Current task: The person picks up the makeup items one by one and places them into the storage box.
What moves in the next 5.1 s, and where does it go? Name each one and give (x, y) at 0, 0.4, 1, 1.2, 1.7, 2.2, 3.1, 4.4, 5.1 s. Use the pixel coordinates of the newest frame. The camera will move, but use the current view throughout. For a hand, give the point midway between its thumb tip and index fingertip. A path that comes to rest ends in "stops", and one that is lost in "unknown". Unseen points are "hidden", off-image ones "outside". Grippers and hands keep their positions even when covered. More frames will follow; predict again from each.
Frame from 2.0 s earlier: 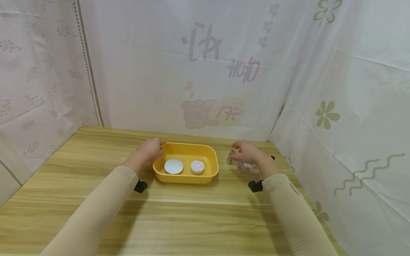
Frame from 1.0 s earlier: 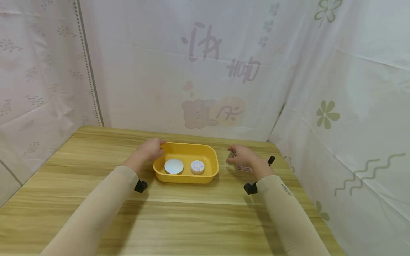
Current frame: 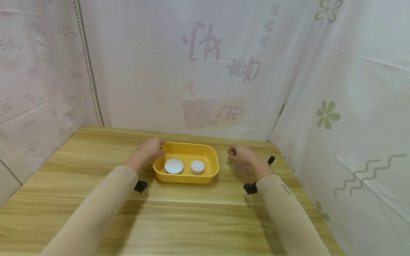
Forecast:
silver lipstick tube: (231, 158) (230, 152) (224, 145) (221, 145) (210, 146) (202, 150) (194, 154) (190, 158) (191, 156)
right hand: (235, 156) (235, 152) (229, 145) (226, 144) (215, 146) (207, 149) (201, 154) (204, 157) (205, 157)

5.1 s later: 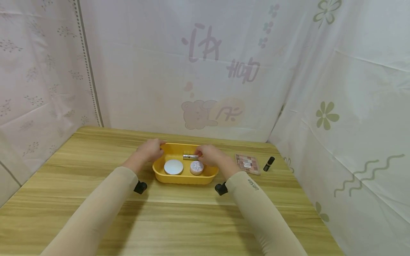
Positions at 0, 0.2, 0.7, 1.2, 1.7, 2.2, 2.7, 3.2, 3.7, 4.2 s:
right hand: (204, 157) (205, 157) (205, 156) (209, 153) (215, 149) (232, 146) (253, 149) (266, 151) (276, 154) (275, 159)

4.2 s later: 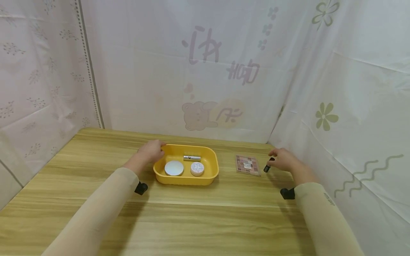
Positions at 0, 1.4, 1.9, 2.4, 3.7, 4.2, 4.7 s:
black lipstick tube: (269, 165) (269, 164) (268, 160) (262, 156) (233, 146) (219, 142) (203, 145)
right hand: (275, 160) (277, 164) (275, 160) (268, 155) (238, 146) (225, 143) (209, 146)

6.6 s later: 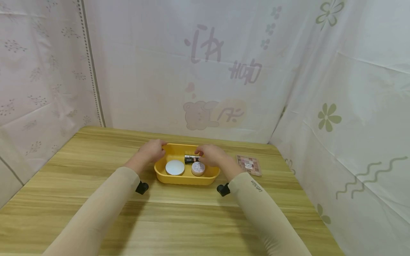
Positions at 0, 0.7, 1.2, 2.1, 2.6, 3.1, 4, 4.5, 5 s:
right hand: (204, 157) (207, 155) (210, 153) (222, 146) (231, 146) (238, 152) (248, 158) (251, 163) (252, 165)

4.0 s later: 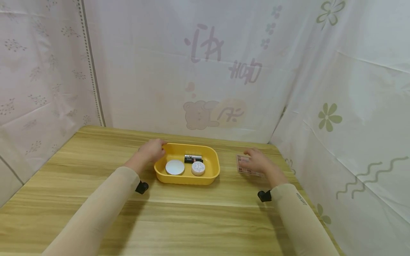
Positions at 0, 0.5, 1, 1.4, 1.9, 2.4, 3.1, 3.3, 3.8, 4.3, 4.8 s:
pink eyeshadow palette: (248, 165) (247, 164) (246, 164) (245, 164) (243, 164) (244, 164) (242, 159) (241, 156) (237, 152) (232, 147) (227, 144)
right hand: (248, 158) (252, 163) (252, 165) (252, 166) (255, 169) (257, 169) (254, 165) (252, 163) (248, 158) (243, 153) (239, 149)

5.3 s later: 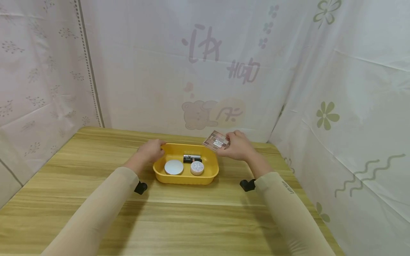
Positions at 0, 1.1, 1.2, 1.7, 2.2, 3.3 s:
pink eyeshadow palette: (217, 142) (198, 149) (197, 150) (188, 155) (184, 161) (182, 164)
right hand: (229, 145) (211, 150) (209, 151) (201, 156) (196, 161) (194, 163)

